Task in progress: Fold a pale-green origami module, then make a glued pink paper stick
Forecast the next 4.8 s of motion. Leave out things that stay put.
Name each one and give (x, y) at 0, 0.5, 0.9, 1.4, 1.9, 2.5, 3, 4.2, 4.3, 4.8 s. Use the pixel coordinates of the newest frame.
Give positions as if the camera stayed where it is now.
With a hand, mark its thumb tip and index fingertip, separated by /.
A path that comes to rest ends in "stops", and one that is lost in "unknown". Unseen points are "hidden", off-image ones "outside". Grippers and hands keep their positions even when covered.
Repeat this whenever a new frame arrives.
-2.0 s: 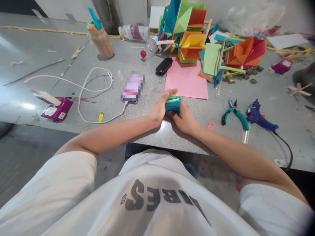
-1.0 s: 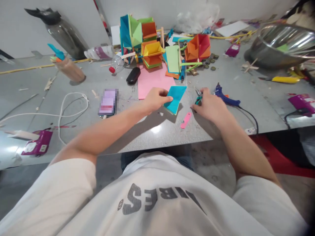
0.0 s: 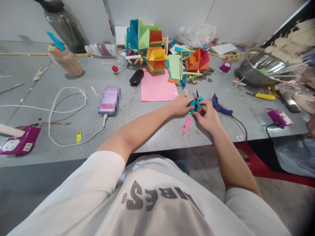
teal-handled pliers: (198, 102) (204, 102) (193, 127) stops
pink paper sheet: (158, 87) (158, 87) (158, 87) (158, 87) (158, 87) (158, 87) (157, 87) (186, 92) (191, 92) (165, 85)
left hand: (193, 108)/(193, 107) (172, 100)/(173, 97) (140, 103)/(144, 96) (141, 99)/(145, 93) (146, 102)/(149, 98) (147, 100)/(148, 91) (147, 101)/(147, 91) (146, 97)/(147, 97) (146, 97)/(146, 97) (126, 73)/(118, 79)
right hand: (194, 114)/(198, 104) (198, 106)/(199, 106) (165, 105)/(166, 104) (161, 101)/(162, 93) (160, 99)/(161, 86) (167, 99)/(164, 99) (169, 99)/(166, 97) (202, 113)/(210, 107) (205, 111)/(214, 106) (190, 85)/(195, 80)

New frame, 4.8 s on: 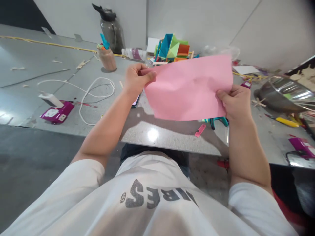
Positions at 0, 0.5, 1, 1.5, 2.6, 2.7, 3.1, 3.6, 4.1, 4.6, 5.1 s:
pink paper sheet: (188, 88) (180, 87) (182, 96) (175, 125) (172, 143) (172, 141) (168, 139) (166, 134) (169, 139) (171, 138) (174, 129)
left hand: (156, 73)/(149, 76) (156, 83)/(153, 82) (155, 88)/(156, 87) (181, 122)/(182, 116) (185, 110)/(183, 116) (185, 115)/(181, 116) (176, 122)/(175, 123) (177, 121)/(177, 120) (178, 123)/(181, 117) (179, 120)/(179, 112) (175, 113)/(175, 105)
right hand: (212, 92)/(216, 90) (199, 92)/(203, 92) (208, 95)/(210, 93) unknown

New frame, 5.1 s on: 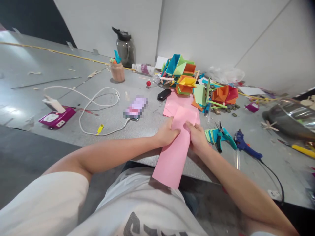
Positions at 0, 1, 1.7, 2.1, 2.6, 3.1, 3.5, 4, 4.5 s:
pink paper sheet: (176, 147) (176, 155) (177, 160) (179, 159) (177, 159) (177, 159) (178, 157) (176, 151) (176, 152)
left hand: (178, 129)/(179, 121) (177, 118)/(177, 113) (175, 120)/(176, 114) (176, 118)/(174, 110) (175, 119)/(173, 124) (176, 119)/(173, 125) (176, 119)/(174, 126) (175, 119)/(173, 123) (176, 120)/(174, 126)
right hand: (184, 120)/(183, 123) (175, 129)/(176, 130) (172, 125)/(173, 124) (176, 124)/(176, 122) (178, 124)/(179, 122) (183, 119)/(183, 121) (184, 119)/(185, 120) (187, 115)/(190, 123) (188, 115)/(188, 122)

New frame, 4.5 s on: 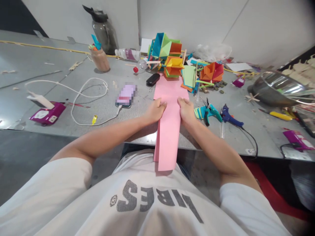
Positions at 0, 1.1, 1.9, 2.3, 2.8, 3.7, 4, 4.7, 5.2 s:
pink paper sheet: (168, 131) (168, 130) (170, 120) (168, 116) (167, 114) (165, 103) (164, 103) (162, 98) (162, 96)
right hand: (175, 95)/(177, 103) (176, 93)/(178, 103) (179, 91)/(182, 103) (179, 90)/(181, 103) (179, 91)/(180, 104) (170, 95)/(176, 109) (167, 97)/(174, 109) stops

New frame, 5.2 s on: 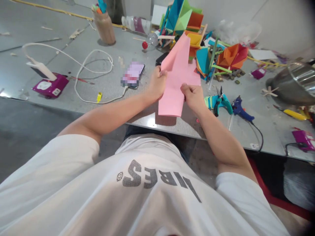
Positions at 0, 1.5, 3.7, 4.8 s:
pink paper sheet: (174, 78) (167, 60) (180, 109) (188, 115)
left hand: (165, 70)/(165, 73) (161, 61)/(161, 60) unknown
right hand: (179, 81)/(185, 96) (182, 81)/(184, 89) (182, 85)/(178, 87) (187, 88)/(181, 85)

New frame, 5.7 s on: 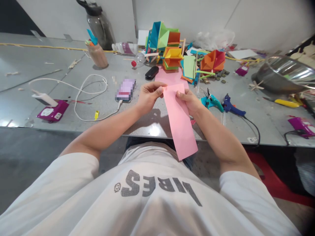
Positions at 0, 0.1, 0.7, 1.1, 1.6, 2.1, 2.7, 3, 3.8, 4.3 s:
left hand: (165, 88)/(166, 86) (165, 88)/(165, 87) (166, 89)/(165, 86) (166, 89)/(165, 85) (167, 91)/(165, 86) (167, 90)/(164, 85) (169, 94)/(165, 87) (168, 94)/(165, 87) stops

